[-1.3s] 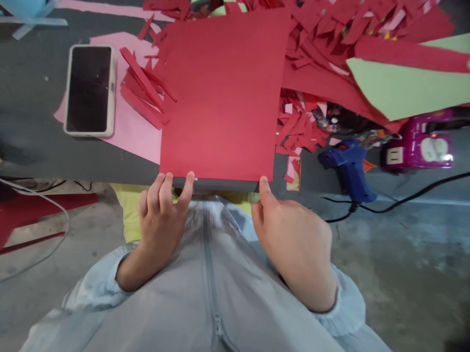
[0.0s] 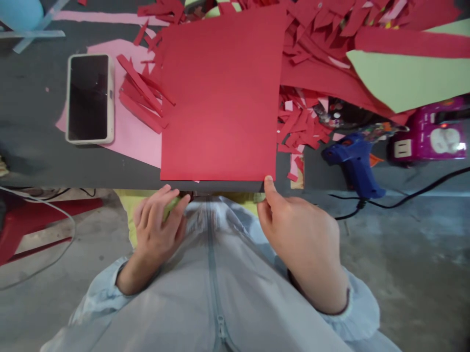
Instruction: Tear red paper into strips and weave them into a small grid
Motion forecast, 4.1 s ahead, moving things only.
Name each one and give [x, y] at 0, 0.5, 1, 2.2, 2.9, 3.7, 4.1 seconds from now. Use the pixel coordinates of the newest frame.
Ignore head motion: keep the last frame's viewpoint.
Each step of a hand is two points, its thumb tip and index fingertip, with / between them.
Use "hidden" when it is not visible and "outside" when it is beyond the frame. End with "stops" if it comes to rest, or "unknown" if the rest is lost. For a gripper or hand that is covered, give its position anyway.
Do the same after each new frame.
large red paper sheet: [220, 100] [220, 100] [220, 100] [220, 100] [223, 100] [246, 59] [251, 70]
left hand: [178, 210]/[189, 199] [171, 212]/[182, 207] [149, 205]/[164, 197] [146, 194]/[157, 183] [163, 184]/[169, 182] unknown
right hand: [270, 201]/[267, 180] [265, 203]/[267, 179] [273, 208]/[259, 199] [254, 212]/[242, 204] [238, 189]/[238, 177] unknown

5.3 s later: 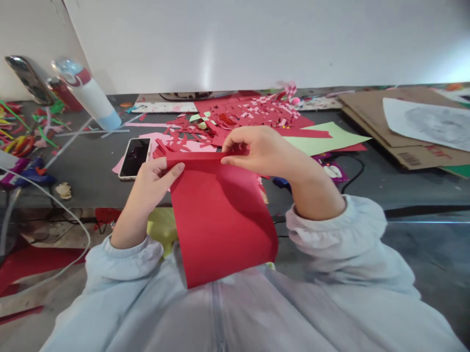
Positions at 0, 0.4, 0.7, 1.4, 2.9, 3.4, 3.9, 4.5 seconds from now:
large red paper sheet: [222, 215] [223, 223] [220, 224] [217, 219] [205, 212] [204, 218] [204, 218] [203, 211]
left hand: [188, 164]/[188, 168] [193, 176]/[192, 187] [188, 180]/[190, 186] [188, 179]/[188, 176] [186, 190]/[194, 182] [201, 192]/[199, 183] [198, 190]/[197, 190] [194, 178]/[194, 178]
right hand: [224, 159]/[223, 157] [206, 170]/[197, 170] [207, 176]/[198, 181] [216, 177]/[211, 180] [203, 190]/[206, 190] [206, 189]/[208, 197] [207, 189]/[211, 200] [208, 179]/[208, 185]

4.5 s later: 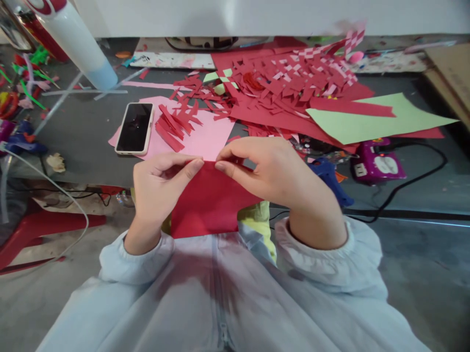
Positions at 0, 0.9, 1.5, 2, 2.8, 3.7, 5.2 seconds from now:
large red paper sheet: [208, 198] [206, 200] [198, 197] [190, 192] [192, 203] [225, 276] [218, 211]
left hand: [202, 161]/[202, 161] [210, 160]/[207, 163] [174, 161]/[177, 161] [142, 158]/[142, 152] [144, 177]/[143, 179] [241, 198]/[240, 188] [223, 158]/[220, 162]
right hand: [220, 164]/[218, 171] [214, 164]/[211, 169] [242, 164]/[239, 170] [261, 162]/[263, 169] [254, 179]/[246, 193] [257, 259]/[247, 235] [225, 160]/[229, 163]

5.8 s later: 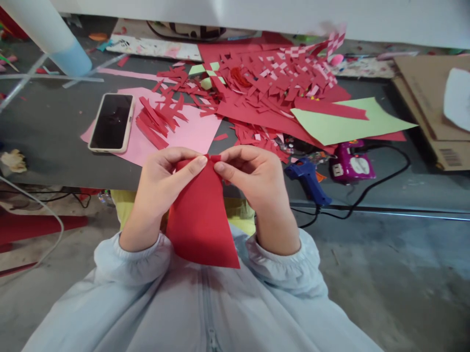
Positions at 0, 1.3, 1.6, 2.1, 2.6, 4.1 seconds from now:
large red paper sheet: [202, 213] [198, 209] [197, 208] [195, 205] [193, 202] [190, 200]
left hand: [209, 159]/[204, 164] [197, 155]/[192, 161] [195, 152]/[191, 160] [190, 149]/[187, 159] [186, 149]/[181, 160] [178, 141]/[174, 153]
right hand: [206, 171]/[217, 164] [205, 166]/[211, 168] [205, 163]/[212, 166] [202, 167]/[210, 170] [201, 171]/[210, 171] [203, 178]/[209, 176]

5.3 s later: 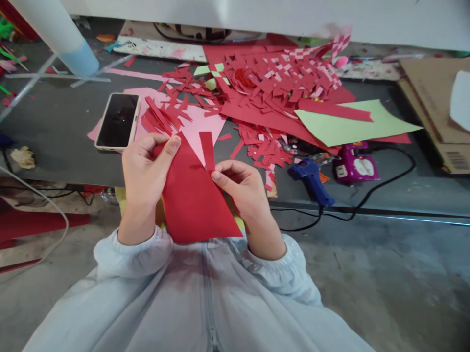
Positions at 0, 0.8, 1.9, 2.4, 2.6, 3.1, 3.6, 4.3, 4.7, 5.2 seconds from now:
large red paper sheet: [194, 196] [191, 196] [208, 179] [250, 112] [217, 107] [196, 110] [193, 112] [187, 111] [189, 113] [189, 107]
left hand: [181, 135]/[176, 147] [178, 134]/[174, 145] [163, 125]/[167, 124] [180, 133]/[196, 145] [169, 116]/[201, 129] [204, 113]/[198, 111] [199, 112]/[192, 111] [194, 113]/[188, 117] [200, 121]/[193, 118] [199, 117]/[190, 116]
right hand: [208, 174]/[213, 176] [210, 177]/[215, 178] [237, 158]/[237, 162] [315, 50]/[285, 81] [260, 48]/[242, 81] [199, 104]/[205, 115] [196, 112]/[200, 117] [195, 116]/[199, 119] [198, 119]/[202, 121] [196, 115]/[201, 120]

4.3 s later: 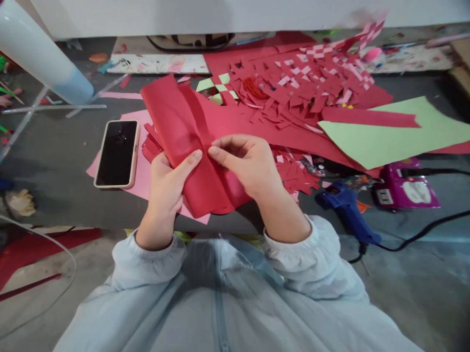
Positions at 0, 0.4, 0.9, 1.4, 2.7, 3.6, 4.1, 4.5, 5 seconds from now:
left hand: [203, 150]/[195, 150] [211, 159]/[201, 150] stops

